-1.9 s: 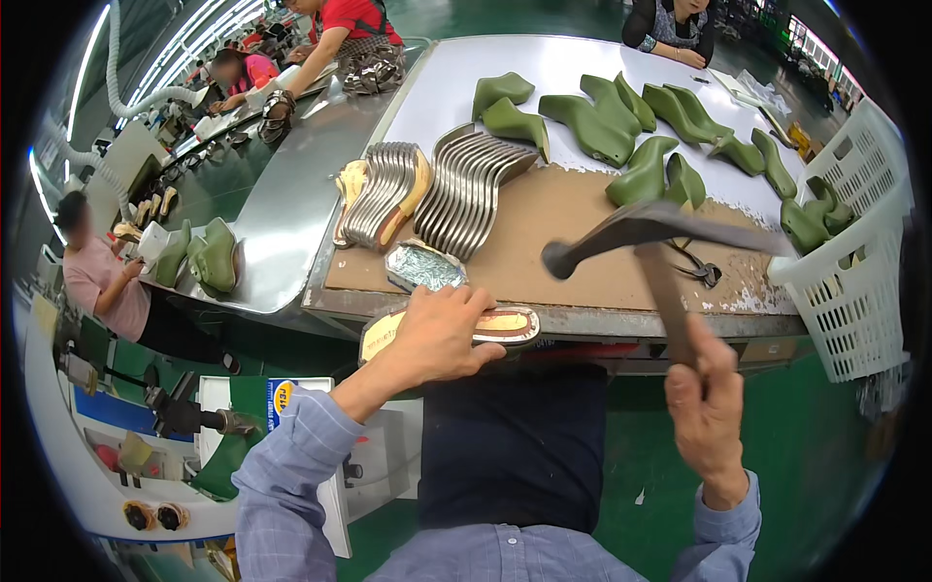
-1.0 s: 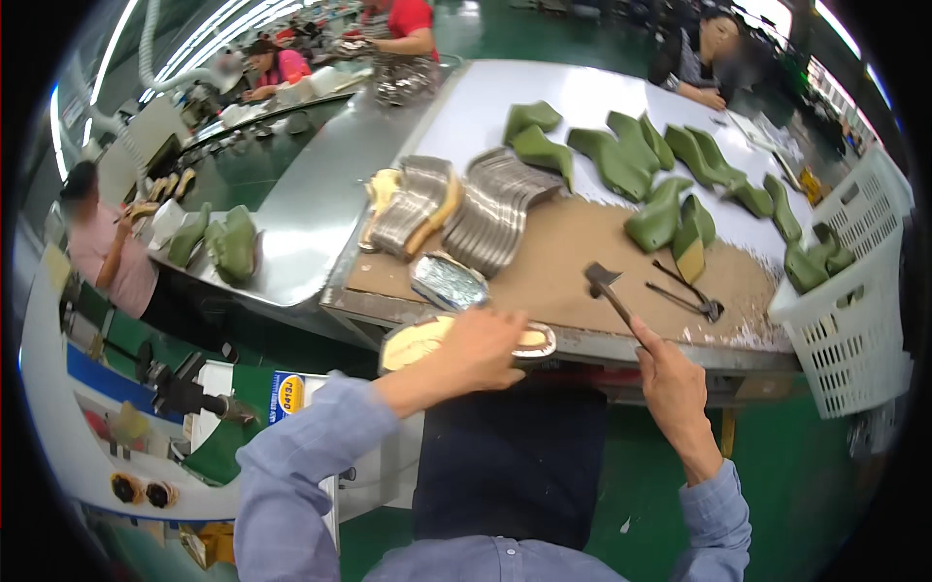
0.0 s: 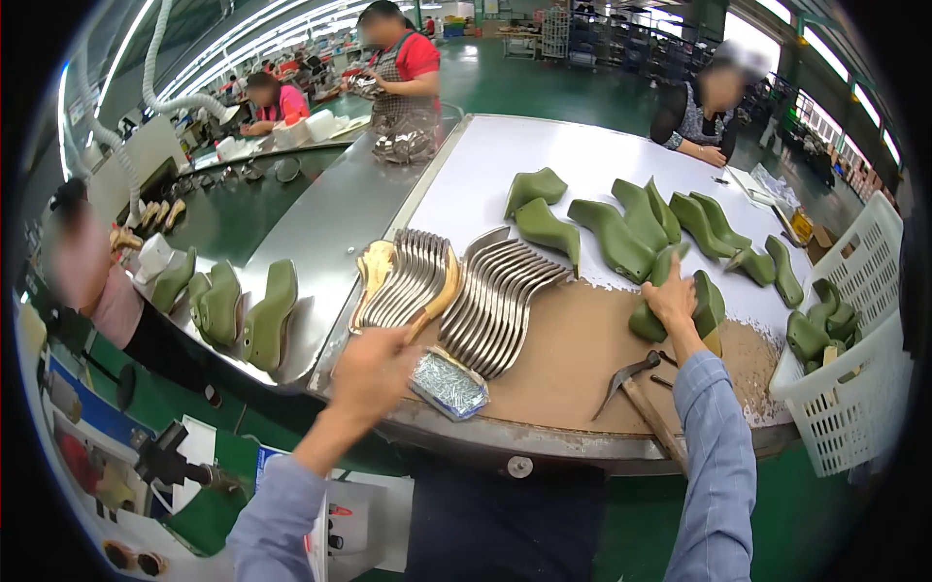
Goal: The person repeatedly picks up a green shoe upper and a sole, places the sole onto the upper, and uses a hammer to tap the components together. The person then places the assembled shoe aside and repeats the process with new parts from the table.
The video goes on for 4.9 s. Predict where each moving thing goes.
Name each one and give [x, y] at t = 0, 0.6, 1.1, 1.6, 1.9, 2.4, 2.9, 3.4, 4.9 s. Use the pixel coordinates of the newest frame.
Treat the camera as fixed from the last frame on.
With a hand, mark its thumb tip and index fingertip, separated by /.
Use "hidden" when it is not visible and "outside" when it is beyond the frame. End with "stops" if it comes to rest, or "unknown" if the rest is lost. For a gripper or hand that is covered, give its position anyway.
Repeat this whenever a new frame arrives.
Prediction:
wooden-handled hammer: [641, 400] [641, 400] [641, 400] [641, 400] [641, 400] [641, 400] [641, 400] [641, 400] [643, 446]
green shoe last: [658, 291] [620, 294] [685, 404] [710, 452] [586, 376] [470, 442] [455, 471] [454, 474] [469, 464]
red and yellow insole: hidden hidden hidden [497, 245] [493, 276] [483, 347] [450, 441] [451, 438] [461, 440]
red and yellow insole: hidden [541, 322] [568, 308] [545, 328] stops
left hand: [415, 358]/[408, 332] [516, 313]/[519, 302] [544, 334]/[538, 317] [503, 248]/[492, 233] [549, 351]/[578, 340] [435, 400]/[484, 367] [381, 419]/[375, 391] [463, 376]/[458, 369] [529, 452]/[524, 443]
right hand: [645, 288]/[679, 255] [616, 310]/[616, 297] [664, 437]/[666, 404] [675, 490]/[693, 446] [550, 461]/[603, 388] [504, 474]/[509, 412] [513, 474]/[502, 447] [511, 475]/[504, 450] [650, 497]/[656, 461]

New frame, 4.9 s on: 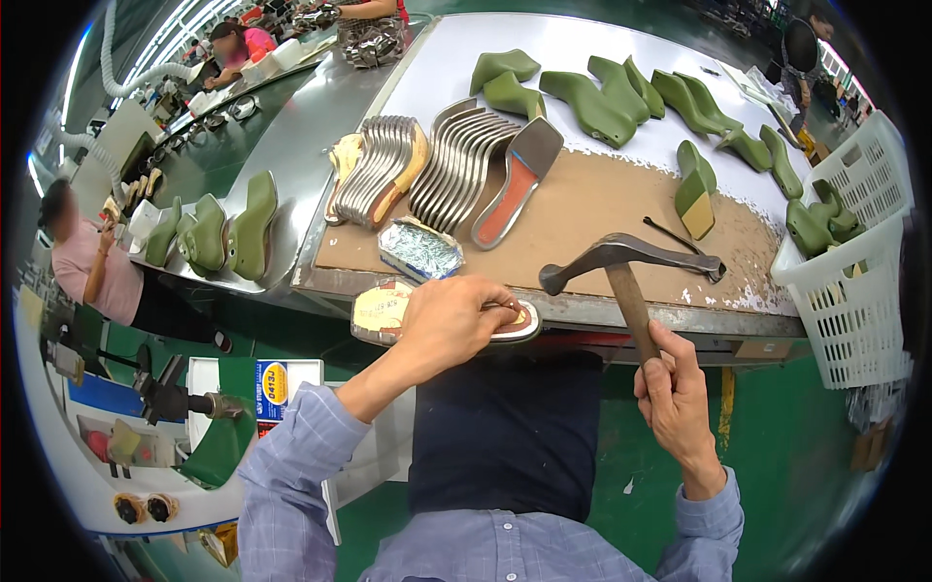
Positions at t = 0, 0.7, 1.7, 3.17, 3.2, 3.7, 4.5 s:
wooden-handled hammer: [629, 298] [643, 288] [628, 260] [602, 260] [603, 259] [585, 262] [585, 262]
green shoe last: [441, 326] [446, 325] [441, 328] [265, 233] [262, 231] [239, 233] [239, 233]
red and yellow insole: [441, 311] [447, 313] [440, 317] [280, 248] [278, 247] [257, 232] [257, 232]
left hand: [508, 314]/[504, 306] [490, 346]/[489, 289] [485, 347]/[478, 304] [263, 252]/[240, 264] [259, 248]/[239, 262] [320, 196]/[321, 207] [315, 206]/[312, 193]
right hand: [646, 367]/[647, 322] [659, 371]/[660, 322] [649, 349]/[653, 297] [631, 297]/[627, 265] [632, 297]/[628, 266] [642, 242]/[655, 227] [679, 174]/[695, 165]

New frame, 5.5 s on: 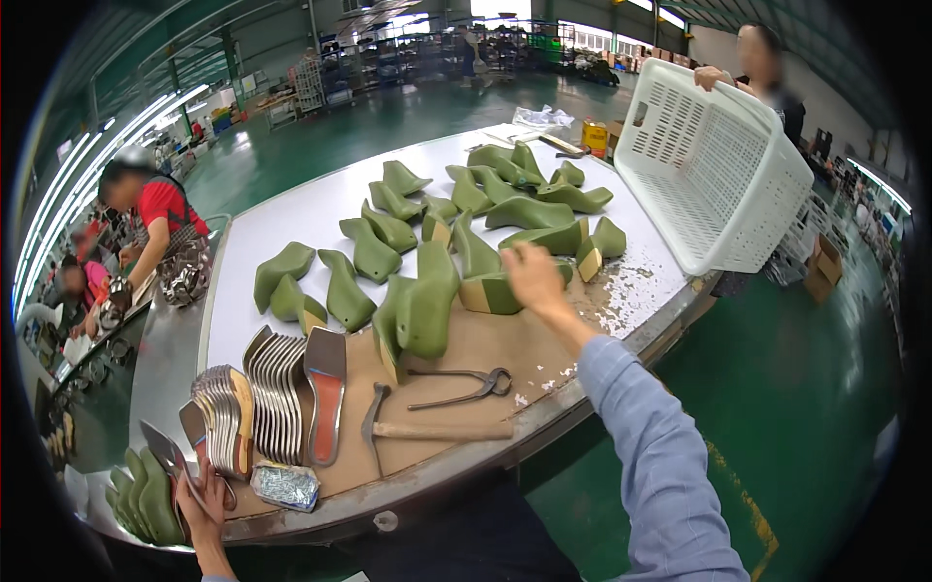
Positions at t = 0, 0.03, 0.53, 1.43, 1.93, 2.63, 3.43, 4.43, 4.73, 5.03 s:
wooden-handled hammer: [419, 431] [419, 431] [419, 431] [419, 431] [419, 431] [419, 431] [419, 431] [426, 442] [412, 466] [419, 484]
green shoe last: [607, 240] [607, 240] [604, 262] [379, 570] [336, 546] [335, 541] [320, 540] stops
red and yellow insole: [182, 469] [183, 470] [199, 460] [321, 512] [320, 522] [318, 521] [306, 526] [319, 525] stops
left hand: [181, 469]/[196, 458] [180, 471]/[194, 460] [205, 464]/[191, 448] [325, 550]/[365, 524] [279, 541]/[269, 528] [300, 463]/[294, 459] [342, 494]/[331, 476] [361, 502]/[359, 498] [364, 503]/[360, 500] [370, 505]/[364, 501]
right hand: [512, 251]/[525, 245] [524, 248]/[541, 237] [639, 273]/[630, 273] outside/[428, 557] [393, 525]/[364, 505] [388, 527]/[364, 507] [390, 527]/[356, 505] [482, 485]/[462, 447] [478, 512]/[453, 477] [477, 529]/[449, 500]

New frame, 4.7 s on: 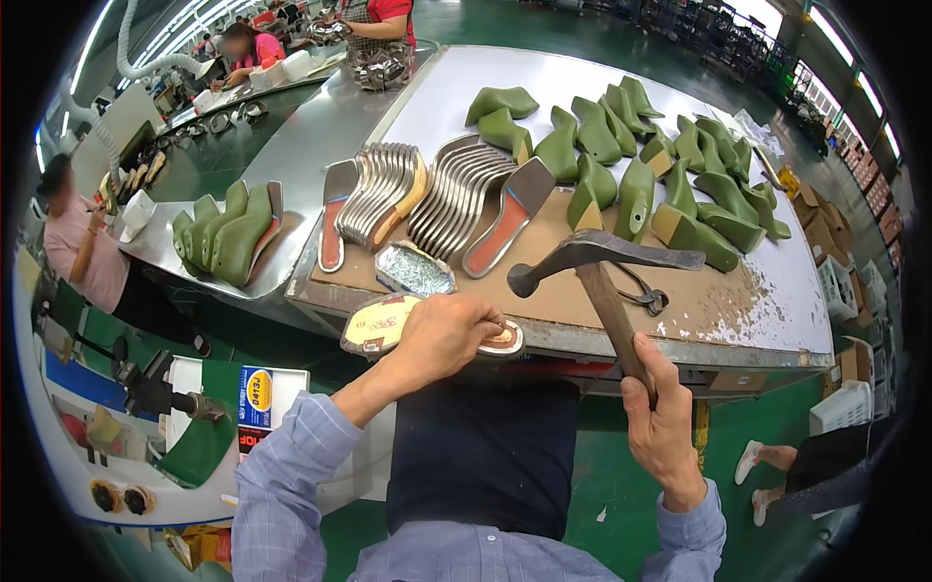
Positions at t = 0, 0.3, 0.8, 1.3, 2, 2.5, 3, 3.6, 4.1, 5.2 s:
wooden-handled hammer: [607, 306] [597, 327] [633, 322] [724, 266] [587, 296] [640, 270] [594, 277] [575, 283] [573, 285] [582, 295]
red and yellow insole: [510, 218] [510, 218] [510, 218] [510, 218] [510, 218] [510, 218] [510, 218] [510, 218] [510, 218] [495, 143]
green shoe last: [433, 340] [431, 341] [434, 343] [435, 345] [430, 349] [428, 350] [436, 350] [278, 247] [225, 227] [222, 227]
red and yellow insole: [431, 326] [430, 326] [434, 330] [436, 332] [430, 336] [426, 336] [432, 333] [305, 246] hidden [240, 231]
left hand: [495, 327]/[489, 323] [501, 331]/[494, 326] [478, 361]/[469, 313] [485, 359]/[466, 315] [482, 363]/[461, 319] [478, 376]/[451, 337] [484, 357]/[483, 298] [289, 279]/[268, 274] [227, 250]/[213, 259] [494, 181]/[480, 145]
right hand: [622, 384]/[633, 336] [605, 400]/[613, 356] [634, 399]/[648, 355] [677, 375]/[697, 320] [613, 357]/[615, 316] [645, 340]/[654, 302] [620, 321]/[610, 289] [608, 323]/[604, 301] [605, 326]/[600, 306] [632, 220]/[618, 230]

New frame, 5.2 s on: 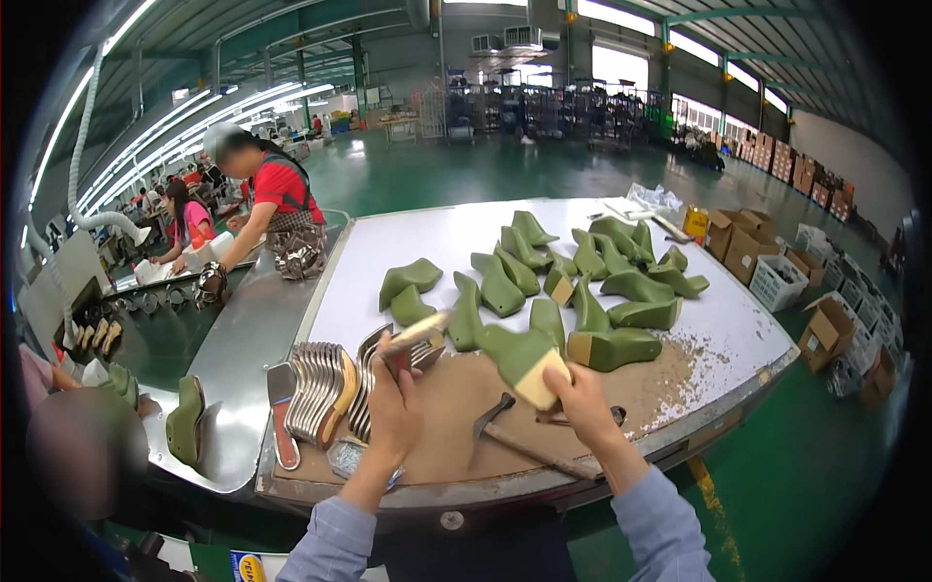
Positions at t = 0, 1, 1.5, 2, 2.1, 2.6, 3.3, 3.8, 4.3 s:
wooden-handled hammer: [521, 445] [521, 445] [521, 445] [521, 445] [521, 445] [521, 445] [519, 439] [555, 441] [559, 467]
red and yellow insole: [411, 342] [399, 482] [382, 519] [390, 500] [392, 499] [392, 503] [402, 505] stops
green shoe last with tan toe: [521, 361] [420, 508] [397, 538] [400, 525] [403, 523] [401, 525] [405, 516] stops
left hand: [417, 375]/[399, 345] [313, 472]/[320, 443] [311, 515]/[304, 496] [327, 477]/[327, 469] [355, 446]/[356, 438] [385, 441]/[376, 438] [458, 491]/[450, 487] [458, 497]/[451, 496] [461, 503]/[453, 498]
right hand: [546, 371]/[539, 380] [480, 512]/[486, 480] [451, 531]/[434, 507] [454, 521]/[450, 496] [458, 519]/[455, 494] [461, 524]/[459, 499] [540, 462]/[536, 436] [578, 478]/[570, 449] [591, 515]/[585, 480]

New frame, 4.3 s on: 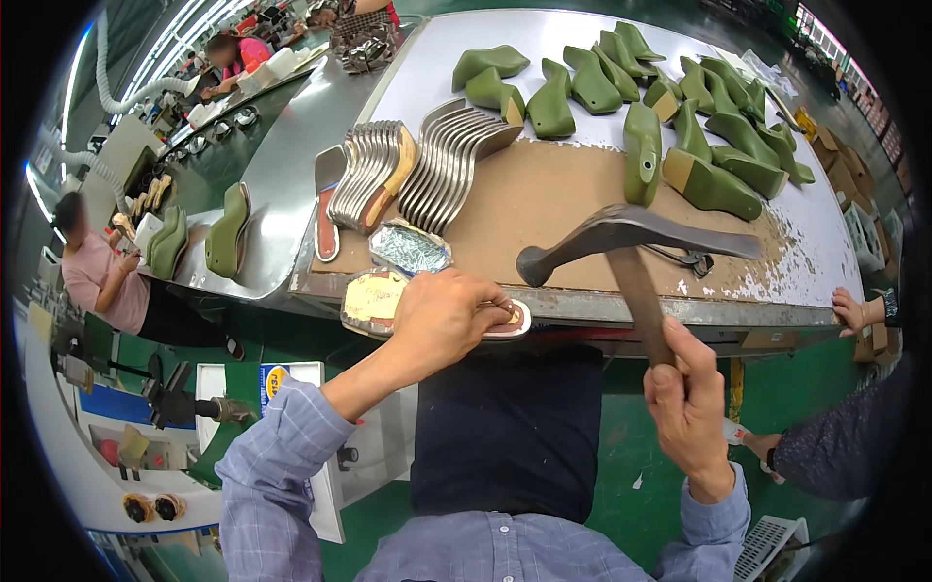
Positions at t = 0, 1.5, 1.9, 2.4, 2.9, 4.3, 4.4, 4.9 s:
wooden-handled hammer: [636, 291] [785, 195] [700, 265] [561, 331] [587, 220] [567, 216] [578, 231] [578, 231]
red and yellow insole: [434, 307] [430, 311] [432, 313] [432, 311] hidden [243, 220] [243, 220] hidden
green shoe last with tan toe: [434, 323] [434, 325] [436, 327] [435, 324] [409, 228] [219, 220] stops
red and yellow insole: [328, 204] [328, 204] [328, 204] [328, 204] [328, 204] [319, 225] [319, 218] [274, 249]
green shoe last: [642, 153] [642, 153] [642, 153] [642, 153] [642, 153] [642, 153] [642, 153] [589, 145]
left hand: [504, 314]/[496, 306] [479, 344]/[472, 301] [480, 345]/[474, 301] [480, 344]/[478, 285] [394, 257]/[374, 197] [319, 229]/[312, 225] [318, 220]/[316, 214] [259, 249]/[274, 238]
right hand: [653, 373]/[661, 321] [754, 327]/[771, 261] [665, 364]/[687, 315] [580, 386]/[588, 341] [611, 260]/[603, 236] [599, 269]/[600, 240] [609, 247]/[627, 216] [644, 171]/[650, 166]

